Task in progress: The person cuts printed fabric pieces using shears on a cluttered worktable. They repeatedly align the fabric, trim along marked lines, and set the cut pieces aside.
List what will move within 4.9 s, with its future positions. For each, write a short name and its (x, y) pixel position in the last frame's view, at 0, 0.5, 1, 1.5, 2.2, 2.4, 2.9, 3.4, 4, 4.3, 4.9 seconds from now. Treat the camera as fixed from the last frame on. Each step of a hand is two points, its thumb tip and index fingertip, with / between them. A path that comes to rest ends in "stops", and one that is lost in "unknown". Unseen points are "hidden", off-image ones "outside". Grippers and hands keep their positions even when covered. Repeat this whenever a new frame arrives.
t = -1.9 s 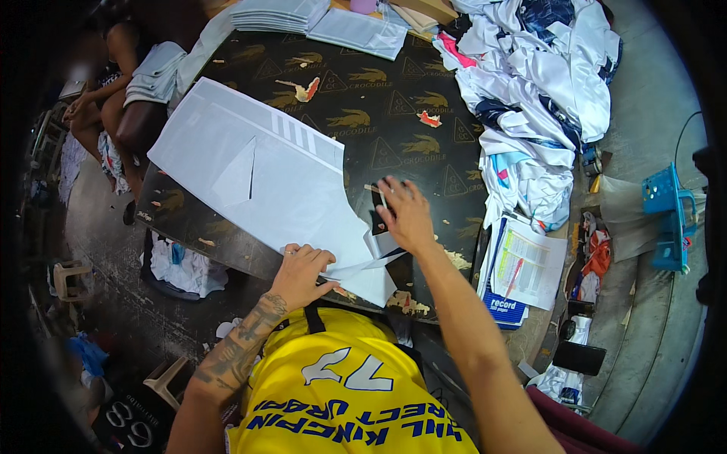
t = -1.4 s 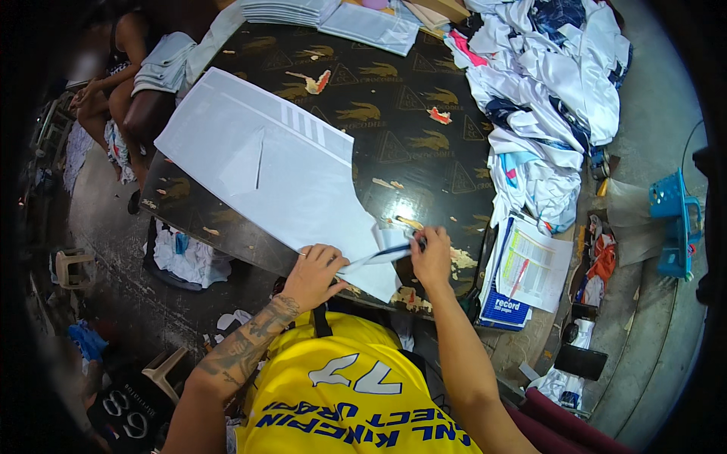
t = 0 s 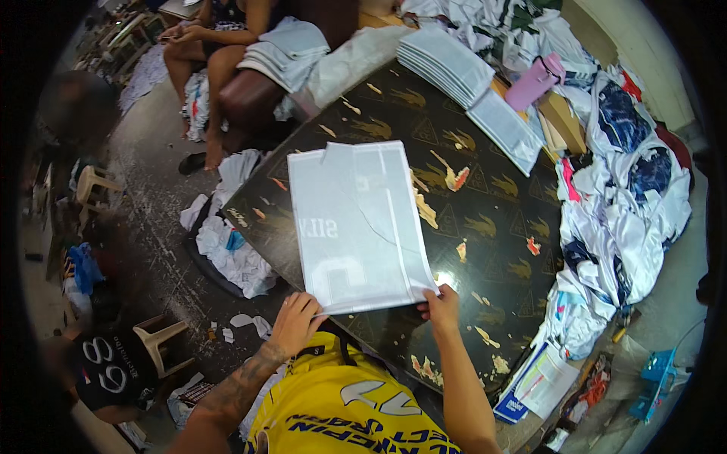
white cut jersey panels: (359, 227) (354, 220) (439, 67) (449, 61) stops
navy and white fabric printed PHANTOM: hidden hidden hidden hidden (634, 252) (641, 248) (524, 282) (426, 193) (392, 213) (399, 232) (466, 214)
navy and white fabric printed THOMAS 19: hidden hidden hidden hidden hidden hidden hidden hidden (252, 284) (268, 268) (303, 235)
left hand: (326, 321)/(319, 313) (296, 189)/(287, 180) (395, 49)/(390, 41) (415, 26)/(403, 23) (403, 231)/(410, 166) (397, 223)/(404, 161) (479, 254)/(466, 259) (94, 110)/(93, 91) (271, 218)/(262, 178) (314, 164)/(305, 128) (384, 188)/(376, 148)
right hand: (423, 286)/(426, 288) (413, 199)/(420, 204) (489, 97)/(496, 95) (482, 88)/(493, 93) (623, 290)/(625, 302) (636, 279)/(636, 281) (494, 345)/(512, 326) (659, 286)/(676, 266) (401, 356)/(433, 333) (382, 337)/(421, 323) (480, 367)/(503, 371)

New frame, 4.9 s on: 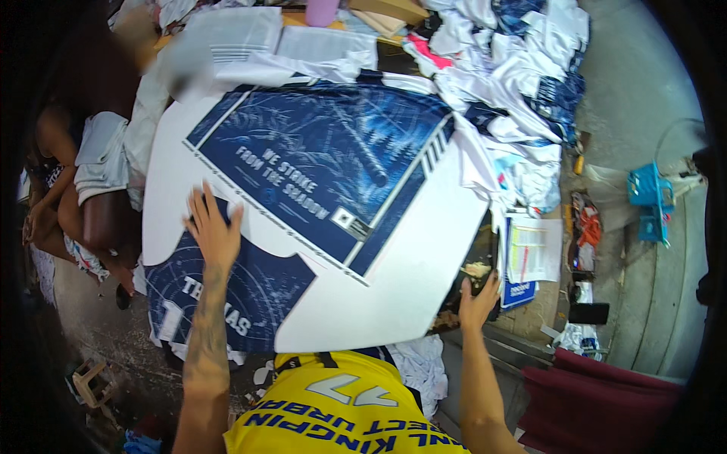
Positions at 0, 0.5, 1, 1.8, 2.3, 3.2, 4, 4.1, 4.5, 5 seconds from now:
large dark-handled shears: (491, 278) (492, 301) (431, 328) (394, 308) (349, 280) (250, 212) (343, 219) (456, 237) (518, 258) hidden
navy and white fabric printed PHANTOM: (335, 165) (335, 149) (334, 154) (349, 159) (345, 164) (360, 175) (341, 168) (341, 168) (375, 202) (463, 65)
navy and white fabric printed THOMAS 19: (216, 304) (222, 316) (235, 325) (216, 312) (215, 317) (239, 346) (204, 308) (209, 287) (216, 305) (268, 357)
left hand: (244, 205)/(210, 179) (395, 338)/(393, 332) (396, 343)/(395, 339) (398, 351)/(395, 342) (401, 353)/(399, 341) (403, 338)/(407, 349) (260, 294)/(244, 280) (235, 226)/(212, 213) (349, 326)/(345, 307) (265, 347)/(251, 336)
right hand: (459, 282)/(484, 270) (483, 319)/(486, 315) (446, 361)/(449, 347) (404, 342)/(418, 331) (351, 314)/(377, 303) (237, 239)/(278, 246) (344, 251)/(369, 260) (437, 261)/(453, 269) (489, 282)/(505, 270) (479, 152)/(508, 107)

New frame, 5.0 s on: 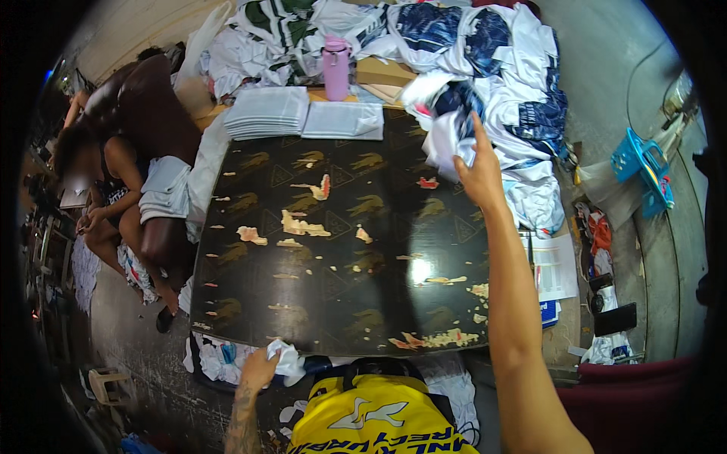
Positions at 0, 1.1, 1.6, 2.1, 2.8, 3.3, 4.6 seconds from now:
navy and white fabric printed THOMAS 19: (284, 361) (336, 294) (314, 310) (334, 267) (340, 258) (342, 280) (354, 306)
left hand: (282, 349)/(273, 342) (248, 272)/(232, 253) (213, 275)/(194, 263) (248, 204)/(240, 183) (227, 346)/(240, 350) (192, 400)/(182, 392) (237, 413)/(233, 404)
right hand: (443, 170)/(458, 129) (447, 323)/(449, 326) (404, 288)/(415, 258) (416, 217)/(429, 193) (460, 348)/(463, 344) (510, 373)/(523, 356) (509, 394)/(525, 373)

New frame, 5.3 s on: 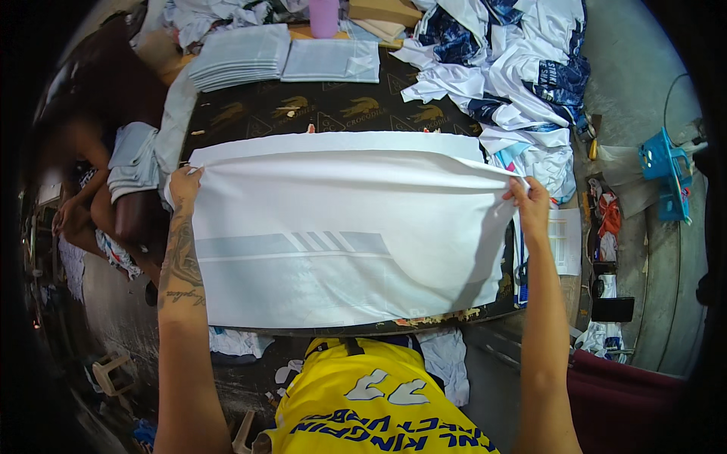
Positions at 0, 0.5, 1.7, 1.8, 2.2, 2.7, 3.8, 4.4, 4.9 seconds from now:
navy and white fabric printed PHANTOM: (445, 54) (445, 54) (445, 54) (445, 54) (445, 54) (445, 54) hidden (358, 418) (362, 380)
navy and white fabric printed THOMAS 19: (346, 238) (339, 207) (351, 214) (348, 212) (318, 223) (309, 207) (331, 226) stops
left hand: (200, 169)/(196, 172) (211, 146)/(204, 146) (420, 241)/(428, 211) (439, 239)/(444, 203) (282, 251)/(254, 228) (213, 181)/(206, 163) (433, 125)/(369, 72) (222, 393)/(218, 369) (316, 387)/(314, 372)
right hand: (509, 180)/(508, 185) (472, 145)/(475, 157) (454, 292)/(458, 300) (455, 293)/(459, 300) (482, 270)/(488, 266) (444, 201)/(444, 179) unknown

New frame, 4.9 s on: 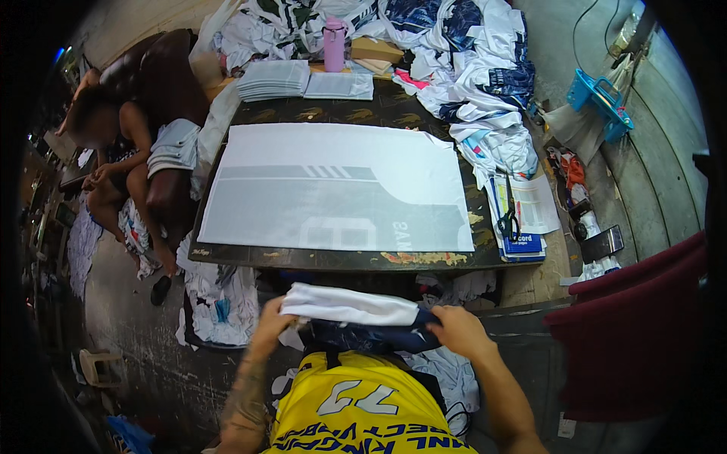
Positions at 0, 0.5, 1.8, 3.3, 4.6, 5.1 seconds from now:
navy and white fabric printed PHANTOM: (358, 320) (360, 292) (337, 261) (317, 211) (343, 204) (342, 205)
left hand: (311, 314)/(311, 303) (226, 284)/(232, 275) (194, 258)/(189, 251) (187, 205)/(181, 201) (219, 158)/(218, 164) (253, 139)/(245, 139)
right hand: (412, 325)/(418, 308) (481, 293)/(475, 279) (484, 261)/(471, 251) (481, 222)/(482, 222) (484, 168)/(489, 174) (457, 158)/(463, 168)

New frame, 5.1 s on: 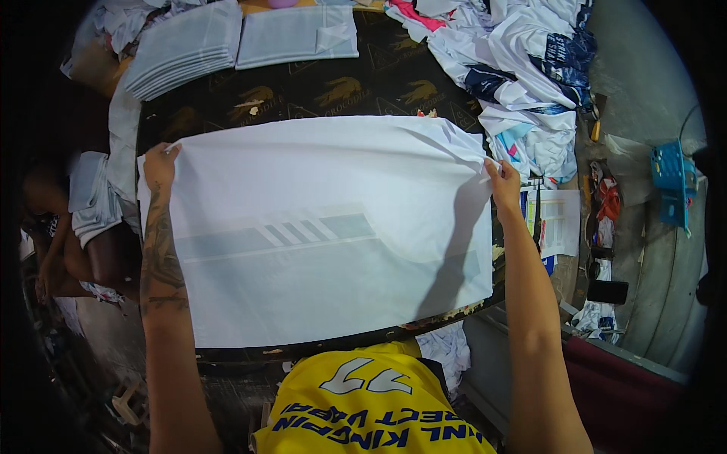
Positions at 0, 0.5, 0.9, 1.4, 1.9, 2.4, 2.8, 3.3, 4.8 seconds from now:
navy and white fabric printed PHANTOM: (329, 238) (329, 229) (338, 241) (323, 242) (286, 245) (298, 258) (309, 245) (374, 247) (361, 238)
left hand: (178, 145)/(168, 145) (204, 149)/(187, 135) (427, 312)/(437, 293) (407, 240)/(398, 213) (176, 324)/(174, 326) (166, 335)/(161, 331) (186, 320)/(165, 313) (445, 225)/(465, 206) (320, 330)/(316, 319)
right hand: (486, 159)/(488, 169) (484, 155)/(491, 156) (477, 290)/(484, 292) (481, 282)/(488, 291) (501, 267)/(506, 268) (521, 269)/(524, 274) (496, 276)/(498, 279) (462, 307)/(464, 300) (472, 287)/(481, 287)

